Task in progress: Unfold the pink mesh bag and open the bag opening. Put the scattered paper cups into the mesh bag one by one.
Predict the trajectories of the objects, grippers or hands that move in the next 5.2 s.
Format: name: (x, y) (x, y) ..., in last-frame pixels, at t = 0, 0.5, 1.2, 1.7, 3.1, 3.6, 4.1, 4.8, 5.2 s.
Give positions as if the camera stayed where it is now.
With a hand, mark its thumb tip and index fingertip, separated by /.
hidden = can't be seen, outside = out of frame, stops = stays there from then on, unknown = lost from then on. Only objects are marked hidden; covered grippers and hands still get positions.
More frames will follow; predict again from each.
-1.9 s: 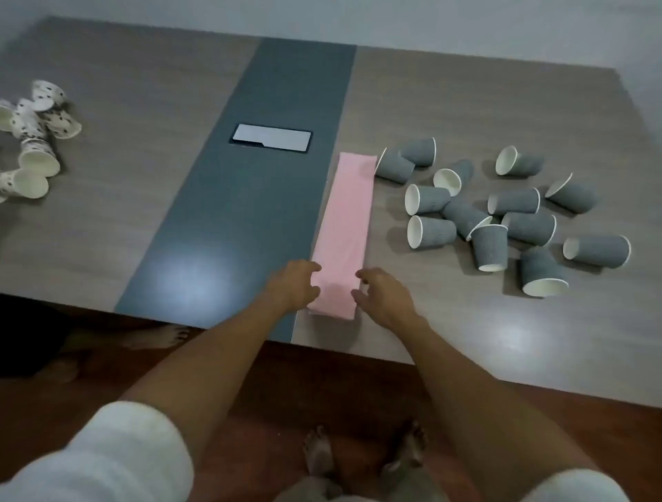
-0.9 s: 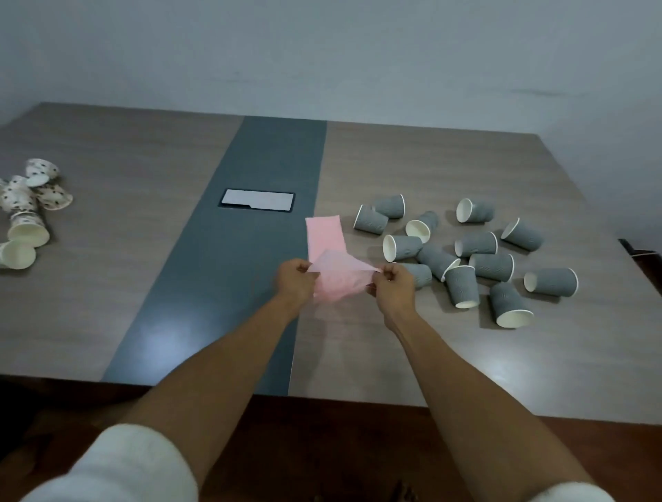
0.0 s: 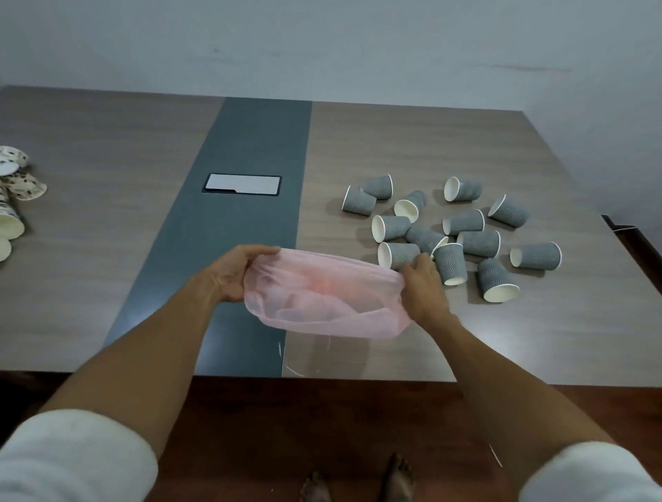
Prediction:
pink mesh bag: (326, 293) (338, 274) (359, 287) (357, 299) (326, 276) (330, 230) (334, 230) stops
gray paper cup: (390, 229) (390, 229) (390, 229) (390, 229) (390, 229) (390, 229) (382, 202) (340, 247) (340, 247)
gray paper cup: (397, 255) (397, 255) (397, 255) (397, 255) (397, 255) (397, 255) (397, 255) (402, 261) (341, 221)
left hand: (281, 259)/(282, 263) (269, 278)/(273, 273) (274, 250)/(268, 272) (336, 263)/(332, 267) (273, 281)/(261, 235) (285, 210)/(297, 179) (306, 210)/(306, 184) (313, 207)/(309, 187) (311, 199)/(309, 187)
right hand: (414, 292)/(409, 280) (417, 294)/(407, 284) (432, 264)/(417, 252) (421, 253)/(429, 269) (374, 285)/(379, 249) (401, 202)/(397, 199) (390, 206)/(393, 203) (405, 259)/(389, 253) (367, 214)/(371, 214)

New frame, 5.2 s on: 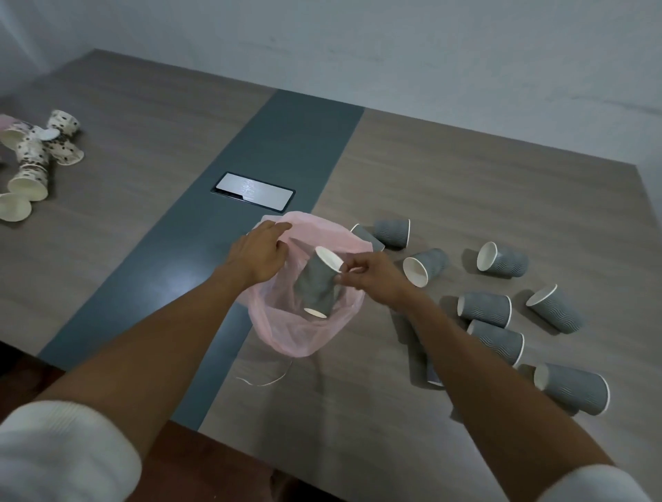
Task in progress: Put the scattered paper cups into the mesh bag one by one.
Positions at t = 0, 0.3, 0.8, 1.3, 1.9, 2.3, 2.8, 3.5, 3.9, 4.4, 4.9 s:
pink mesh bag: (306, 284) (309, 285) (314, 283) (312, 279) (318, 277) (313, 274) (315, 272) (314, 269) (305, 274) (303, 270) (334, 216)
gray paper cup: (319, 272) (288, 290) (288, 290) (288, 290) (288, 290) (288, 290) (288, 290) (288, 290) hidden hidden hidden
gray paper cup: (425, 267) (425, 267) (421, 262) (310, 277) (304, 314) (304, 314) (304, 314) (304, 314) (304, 314) (304, 314) hidden
gray paper cup: (367, 238) (367, 238) (367, 238) (367, 238) (365, 239) (386, 233) (307, 244) (307, 244) (307, 244) (307, 244) hidden
gray paper cup: (392, 233) (392, 233) (392, 233) (392, 233) (392, 233) (392, 233) (392, 233) (399, 236) (310, 258) (293, 268) hidden
left hand: (280, 243)/(287, 226) (278, 241)/(285, 223) (284, 239)/(295, 218) (290, 235)/(299, 210) (289, 232)/(295, 207) (284, 227)/(290, 203) (285, 223)/(299, 199) (288, 221)/(301, 197) (268, 224)/(292, 209) (258, 215)/(277, 198) (254, 186)/(266, 156)
right hand: (337, 281)/(344, 281) (383, 274)/(381, 265) (446, 265)/(445, 260) (346, 277)/(346, 266) (373, 257)/(379, 245) (379, 254)/(397, 238) (379, 243)/(386, 237) (395, 250)/(411, 232) (312, 282)/(325, 251) (348, 290)/(351, 299) (414, 191)/(406, 204)

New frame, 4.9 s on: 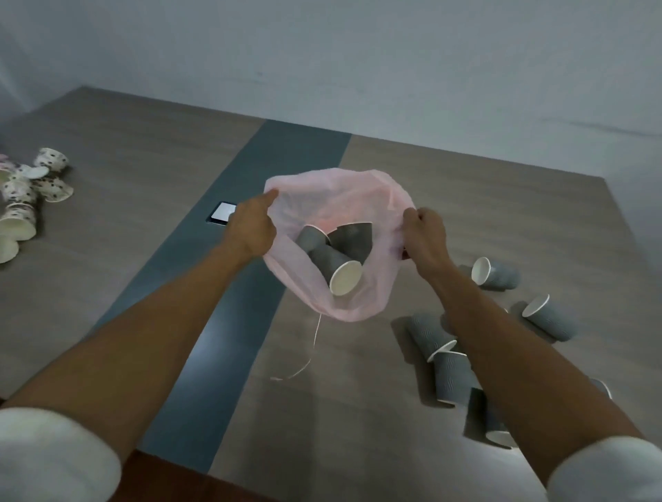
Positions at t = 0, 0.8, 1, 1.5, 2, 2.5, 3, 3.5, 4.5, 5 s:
pink mesh bag: (337, 243) (372, 279) (373, 280) (379, 277) (386, 281) (388, 282) (392, 283) (389, 280) (394, 274) (385, 271)
gray paper cup: (430, 335) (427, 334) (444, 313) (374, 277) (386, 286) hidden hidden hidden hidden hidden
gray paper cup: (452, 377) (452, 377) (452, 377) (452, 377) (482, 395) (382, 270) (385, 272) (385, 272) hidden hidden
gray paper cup: (503, 355) (503, 355) (503, 355) (503, 355) (503, 355) (503, 355) (492, 354) (429, 293) hidden hidden
gray paper cup: (488, 322) (488, 322) (488, 322) (488, 322) (488, 322) (488, 322) (488, 322) (488, 322) (488, 335) (420, 256)
left hand: (258, 218)/(268, 189) (311, 264)/(321, 228) (313, 264)/(320, 230) (325, 259)/(328, 226) (341, 264)/(341, 229) (341, 266)/(341, 231) (355, 262)/(357, 229) (352, 259)/(352, 225) (357, 248)/(361, 209) (362, 249)/(361, 205)
right hand: (413, 216)/(405, 228) (425, 350)/(439, 327) (435, 316)/(456, 299) (399, 269)/(412, 266) (474, 381)/(475, 368) (405, 281)/(403, 277) (505, 330)/(532, 332) (449, 290)/(449, 289) (507, 328)/(516, 332) (422, 268)/(418, 264)

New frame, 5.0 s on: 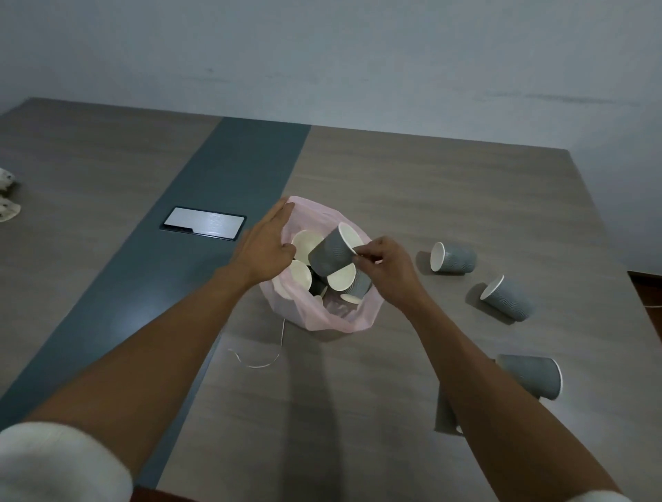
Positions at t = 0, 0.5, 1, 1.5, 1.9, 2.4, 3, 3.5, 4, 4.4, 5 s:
pink mesh bag: (322, 267) (315, 271) (323, 267) (322, 271) (317, 269) (309, 272) (330, 244) (406, 252) (430, 275) (439, 277) (434, 274)
gray paper cup: (335, 250) (323, 299) (323, 299) (323, 299) (323, 299) (323, 299) hidden hidden hidden hidden hidden
gray paper cup: (453, 258) (453, 258) (451, 256) (411, 243) (316, 285) (300, 301) hidden hidden hidden hidden hidden
gray paper cup: (507, 297) (507, 297) (507, 297) (507, 297) (507, 297) (507, 297) (507, 297) (507, 297) (520, 296) (546, 275) (430, 259)
left hand: (294, 246)/(291, 201) (288, 245)/(286, 201) (289, 237)/(284, 196) (292, 249)/(288, 206) (282, 246)/(278, 205) (271, 247)/(267, 208) (267, 225)/(260, 189) (331, 242)/(331, 198) (363, 258)/(353, 220) (383, 258)/(374, 216) (378, 246)/(381, 211)
right hand: (357, 261)/(354, 257) (358, 289)/(351, 282) (442, 278)/(431, 245) (416, 260)/(423, 250) (332, 294)/(333, 284) (360, 284)/(382, 279) (404, 221)/(403, 235) (501, 234)/(495, 245) (508, 293)/(507, 270) (531, 282)/(539, 277) (444, 285)/(431, 269)

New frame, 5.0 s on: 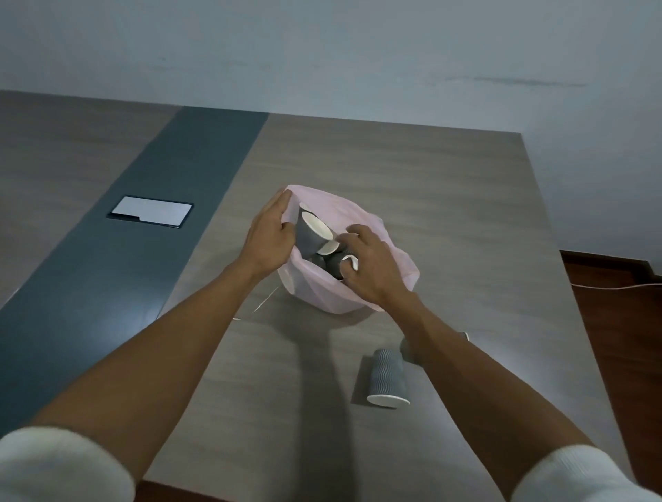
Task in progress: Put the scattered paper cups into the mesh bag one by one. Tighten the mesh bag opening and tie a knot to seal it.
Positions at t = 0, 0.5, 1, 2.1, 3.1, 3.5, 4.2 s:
pink mesh bag: (339, 252) (341, 256) (333, 262) (345, 263) (330, 260) (334, 233) (367, 229)
gray paper cup: (388, 378) (386, 381) (370, 290) (330, 294) (330, 294) hidden hidden
gray paper cup: (441, 348) (441, 348) (441, 348) (421, 325) (310, 258) hidden hidden
left hand: (280, 224)/(286, 191) (285, 228)/(285, 195) (280, 244)/(286, 205) (288, 238)/(292, 201) (271, 233)/(276, 195) (238, 193)/(247, 169) (234, 162)/(244, 160)
right hand: (348, 262)/(339, 246) (391, 413)/(375, 354) (398, 288)/(390, 288) (413, 332)/(420, 319) (394, 294)/(394, 296) (438, 224)/(450, 220) (537, 182)/(526, 168)

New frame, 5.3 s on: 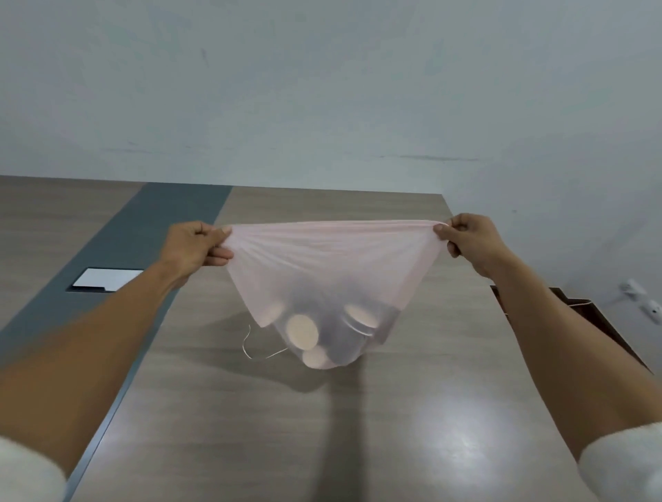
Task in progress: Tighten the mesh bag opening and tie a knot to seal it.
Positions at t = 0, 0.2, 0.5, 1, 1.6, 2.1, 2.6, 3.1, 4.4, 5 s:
pink mesh bag: (331, 287) (325, 291) (326, 289) (336, 290) (326, 300) (329, 316) (329, 326) (332, 329) (332, 327) (333, 332)
left hand: (229, 227)/(224, 239) (225, 229)/(220, 246) (219, 217)/(206, 222) (327, 233)/(327, 238) (314, 240)/(320, 225) (316, 266)/(317, 285) (318, 286)/(313, 305) (320, 309)/(311, 323) (348, 320)/(342, 332) (300, 339)/(271, 323)
right hand: (438, 228)/(444, 234) (433, 236)/(435, 241) (434, 236)/(438, 244) (436, 233)/(440, 242) (352, 249)/(346, 254) (343, 282)/(344, 281) (349, 300)/(353, 306) (344, 299)/(351, 304) (360, 297)/(367, 294) (326, 326)/(369, 298)

